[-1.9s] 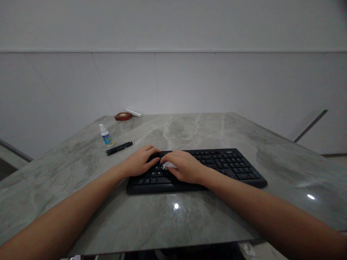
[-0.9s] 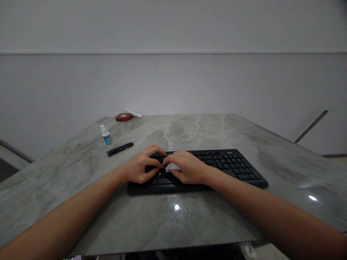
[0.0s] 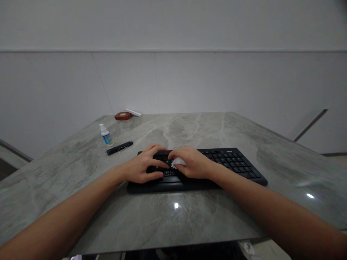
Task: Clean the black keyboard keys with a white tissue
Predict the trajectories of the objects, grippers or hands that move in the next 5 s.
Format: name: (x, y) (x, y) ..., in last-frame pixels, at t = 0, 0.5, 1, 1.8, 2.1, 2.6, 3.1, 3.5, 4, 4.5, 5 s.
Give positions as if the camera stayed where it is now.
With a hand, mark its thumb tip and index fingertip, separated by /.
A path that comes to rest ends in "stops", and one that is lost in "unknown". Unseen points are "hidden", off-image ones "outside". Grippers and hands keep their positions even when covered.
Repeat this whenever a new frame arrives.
white tissue: (178, 162) (178, 163) (177, 164) (178, 163) (178, 162) (178, 161) (176, 163) (175, 164) (181, 158) (182, 161) (184, 152)
left hand: (162, 175)/(171, 170) (163, 176)/(170, 172) (162, 174)/(159, 175) (161, 169)/(165, 172) (161, 171)/(164, 172) (160, 172)/(167, 172) (161, 171)/(167, 172) (161, 170)/(165, 172) (161, 170)/(165, 172) (164, 177)/(174, 167) (165, 186)/(177, 169)
right hand: (176, 166)/(169, 161) (176, 166)/(169, 161) (176, 166)/(168, 160) (177, 166)/(168, 159) (177, 166)/(168, 159) (176, 166)/(168, 160) (177, 167)/(165, 161) (176, 168)/(165, 163) (180, 161)/(172, 156) (180, 163)/(172, 159) (181, 153)/(177, 149)

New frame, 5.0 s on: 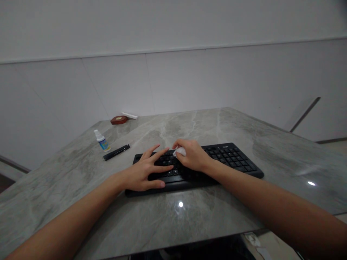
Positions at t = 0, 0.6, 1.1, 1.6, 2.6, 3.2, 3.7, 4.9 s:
white tissue: (180, 152) (176, 161) (177, 163) (177, 163) (171, 162) (171, 164) (175, 161) (177, 163)
left hand: (163, 187)/(174, 169) (162, 178)/(170, 177) (161, 173)/(169, 174) (161, 173)/(169, 173) (160, 172)/(168, 174) (159, 172)/(168, 174) (159, 173)/(169, 174) (162, 176)/(173, 169)
right hand: (178, 153)/(173, 149) (174, 162)/(168, 160) (177, 167)/(166, 161) (178, 167)/(167, 161) (170, 168)/(163, 162) (173, 169)/(163, 161) (177, 167)/(167, 160) (180, 167)/(169, 161)

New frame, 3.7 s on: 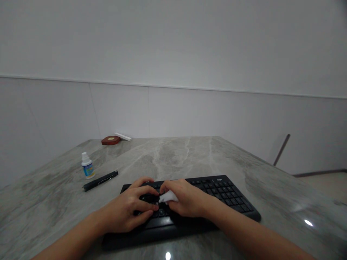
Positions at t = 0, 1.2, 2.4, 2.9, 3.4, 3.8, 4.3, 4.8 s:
white tissue: (169, 196) (171, 199) (172, 195) (173, 195) (172, 195) (170, 198) (171, 195) (176, 192)
left hand: (150, 212)/(161, 214) (153, 216)/(166, 207) (155, 217)/(169, 212) (154, 219)/(168, 212) (153, 219)/(167, 212) stops
right hand: (171, 204)/(160, 194) (174, 205)/(162, 195) (174, 200)/(163, 192) (173, 200)/(164, 192) (171, 202)/(162, 195) (173, 204)/(161, 196) (171, 201)/(162, 193) (178, 198)/(168, 190)

